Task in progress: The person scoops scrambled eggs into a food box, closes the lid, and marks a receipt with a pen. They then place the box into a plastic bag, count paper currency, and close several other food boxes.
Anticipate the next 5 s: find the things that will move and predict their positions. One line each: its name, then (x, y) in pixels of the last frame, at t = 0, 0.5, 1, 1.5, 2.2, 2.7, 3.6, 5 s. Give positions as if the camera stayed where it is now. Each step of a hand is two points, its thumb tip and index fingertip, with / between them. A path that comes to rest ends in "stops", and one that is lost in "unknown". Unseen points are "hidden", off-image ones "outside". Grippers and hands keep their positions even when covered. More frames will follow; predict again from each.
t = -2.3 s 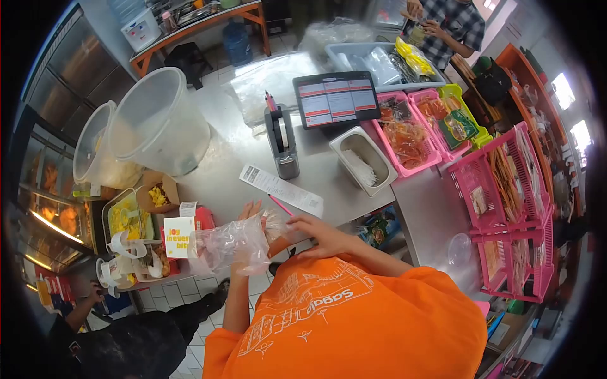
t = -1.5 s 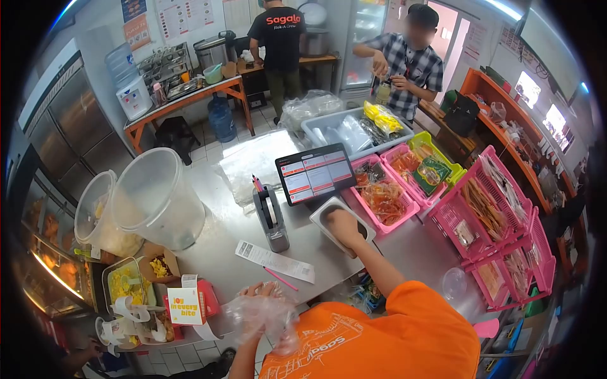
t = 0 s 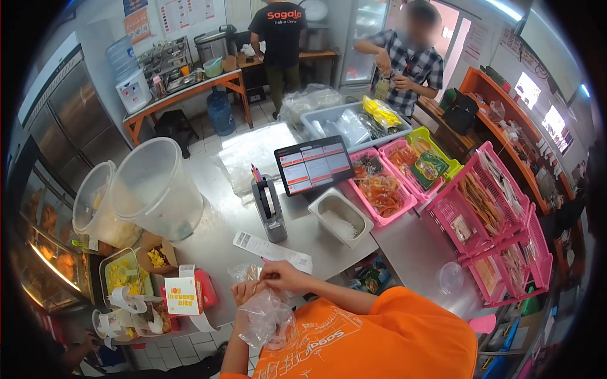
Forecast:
clear plastic bag with brown food box: (260, 305) (242, 280) (236, 277) (238, 283) (240, 283) (240, 285) (262, 290) (265, 293)
long white receipt: (273, 252) (273, 252) (273, 252) (273, 252) (273, 252) (273, 252) (273, 252) (246, 248)
left hand: (268, 289)/(262, 284) (262, 285)/(255, 277) (256, 281)/(256, 281) (256, 284)/(259, 281) (258, 285)/(260, 282) (260, 285)/(262, 283) (269, 292)/(261, 280) (253, 286)/(249, 283)
right hand: (267, 278)/(266, 275) (270, 282)/(267, 277) (266, 297)/(261, 294) (264, 285)/(263, 283) (267, 286)/(266, 285) (266, 280)/(265, 278) (275, 282)/(274, 279) (260, 268)/(268, 248)

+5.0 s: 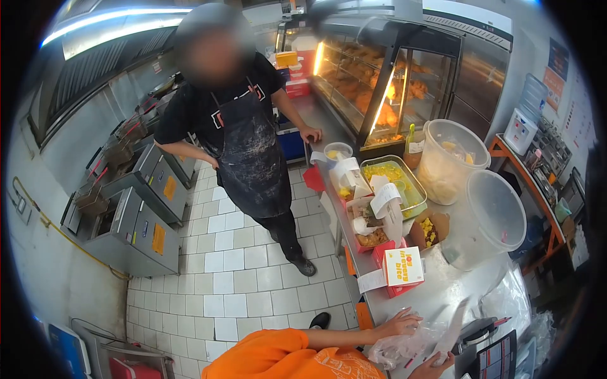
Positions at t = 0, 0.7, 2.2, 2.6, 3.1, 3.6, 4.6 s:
clear plastic bag with brown food box: (403, 347) (404, 343) (434, 328) stops
long white receipt: (451, 332) (434, 313) (426, 346) (411, 335) (408, 337) (437, 333) (407, 345)
left hand: (409, 334)/(412, 331) (406, 338)/(416, 332) (444, 334)/(447, 330) (423, 328)/(426, 324) (427, 324)/(429, 320) (437, 342)/(450, 324) (396, 352)/(396, 353)
right hand: (437, 348)/(450, 351) (419, 330)/(429, 327) outside/(414, 376) (465, 358)/(460, 357) (458, 356)/(456, 356) (453, 362)/(451, 364) (432, 323)/(432, 323)

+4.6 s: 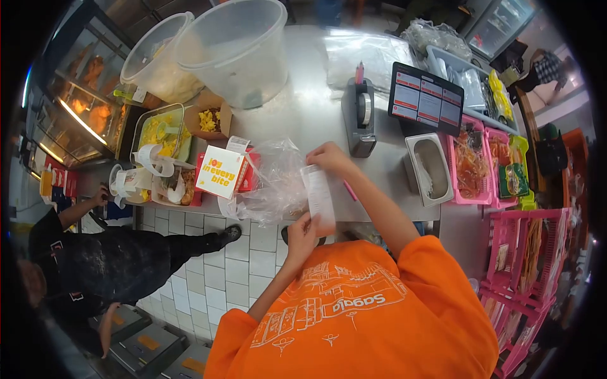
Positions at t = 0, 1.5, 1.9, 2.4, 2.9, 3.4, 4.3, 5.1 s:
clear plastic bag with brown food box: (275, 185) (286, 185) (284, 174) (284, 174) (284, 174) (288, 153) (441, 376) outside
long white receipt: (319, 199) (319, 201) (326, 187) (330, 193) (330, 192) (330, 201) (435, 376) outside
left hand: (319, 216)/(322, 213) (315, 218)/(318, 216) (326, 202)/(330, 201) (329, 219)/(332, 219) (332, 219)/(333, 215) (313, 179)/(309, 167) (462, 374)/(461, 371) outside
right hand: (309, 159)/(311, 157) (317, 166)/(321, 165) (373, 130)/(369, 131) (375, 176)/(373, 177) (353, 235)/(348, 243) (341, 247)/(338, 250) outside/(425, 377) outside

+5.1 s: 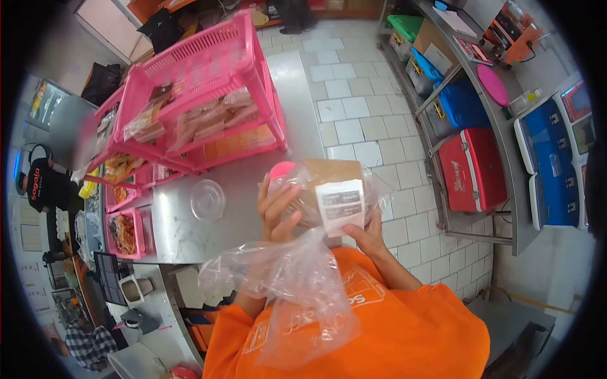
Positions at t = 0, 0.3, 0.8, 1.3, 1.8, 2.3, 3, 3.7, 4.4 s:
clear plastic bag with brown food box: (313, 213) (367, 82) hidden hidden hidden hidden hidden hidden hidden
white 'joy in every bite' box: outside outside outside outside outside (163, 373) outside (150, 378) (155, 377)
white paper receipt: outside outside outside outside outside (178, 378) outside stops
left hand: (312, 221)/(299, 213) (248, 261)/(224, 251) (263, 344)/(256, 349) outside outside outside/(175, 378) outside outside/(157, 377) outside/(159, 376)
right hand: (341, 226)/(356, 184) (365, 99)/(356, 99) (183, 171)/(185, 172) (151, 262)/(150, 255) (170, 377)/(165, 367) (157, 368)/(161, 363) (155, 375)/(162, 373) outside/(139, 367) (137, 330)/(140, 329)

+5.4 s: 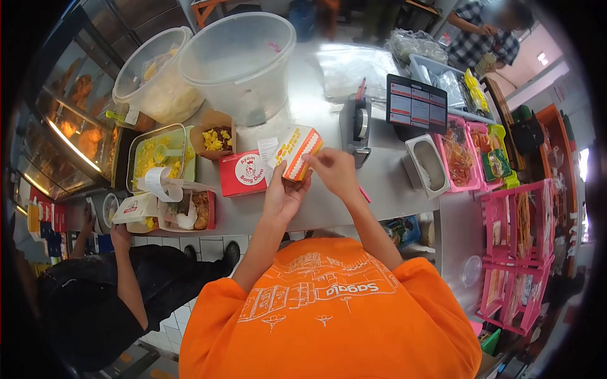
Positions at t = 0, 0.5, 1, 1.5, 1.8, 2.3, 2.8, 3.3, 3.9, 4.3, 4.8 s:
white 'joy in every bite' box: (297, 152) (310, 188) (250, 167) (298, 113) (295, 113) stops
red food box with round logo: (244, 172) (244, 172) (231, 169) (299, 131) (290, 129) (290, 129) (290, 129) (290, 129) (290, 129) (290, 129) (288, 124)
white paper receipt: (269, 156) (269, 156) (278, 166) (322, 136) (305, 136) (305, 136) (305, 136) (305, 136) (305, 136) (322, 134) (308, 144)
open box of fried chicken and rice: (188, 209) (188, 209) (188, 209) (188, 209) (188, 209) (188, 209) (188, 209) (208, 199) (243, 190) stops
curled white receipt: (162, 184) (162, 184) (162, 184) (162, 184) (162, 184) (162, 184) (162, 184) (162, 184) (212, 167) (265, 221) (252, 221)
left hand: (283, 161)/(295, 160) (284, 196)/(297, 196) (248, 179)/(224, 171) (288, 124)/(265, 111) (266, 185)/(252, 177) (212, 253)/(203, 249) (169, 242)/(164, 240) (178, 222)/(184, 219) (218, 179)/(203, 170) (270, 221)/(263, 204) (261, 225)/(262, 216)
right hand: (306, 157)/(315, 164) (316, 175)/(320, 170) (281, 171)/(290, 159) (327, 124)/(330, 122) (290, 144)/(292, 139) (237, 152)/(240, 155) (231, 159)/(234, 151) (237, 201)/(238, 192) (303, 176)/(307, 167) (329, 137)/(344, 130) (311, 136)/(323, 118)

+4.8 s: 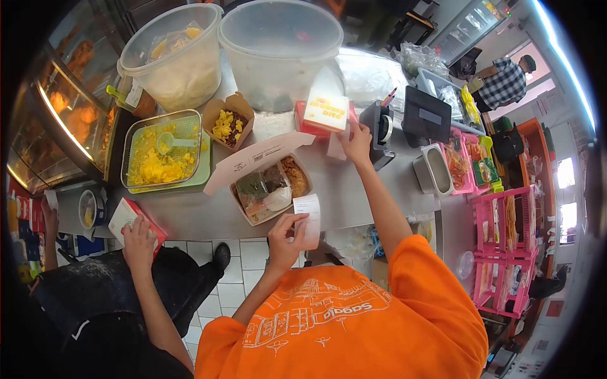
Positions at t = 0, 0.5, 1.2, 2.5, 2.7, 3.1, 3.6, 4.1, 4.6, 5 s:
white 'joy in every bite' box: (326, 111) (325, 108) (343, 104) (350, 110) stops
white paper receipt: (339, 144) (350, 139) stops
curled white receipt: (306, 221) (328, 225) (342, 235) (350, 194) stops
pink pen: (377, 185) (377, 185) (377, 185) (368, 202) (361, 197) (359, 203) (362, 205) (371, 204) (372, 208) (373, 202)
left hand: (304, 225)/(306, 216) (320, 229)/(321, 220) (331, 231)/(330, 219) (357, 212)/(334, 187) stops
right hand: (340, 136)/(351, 120) (333, 131)/(334, 93) (354, 129)/(339, 94) (366, 199)/(365, 197) (356, 197)/(355, 196) (357, 199)/(357, 199) (360, 203)/(360, 202) (364, 205)/(365, 204) (368, 206)/(368, 206) (371, 202)/(371, 200)

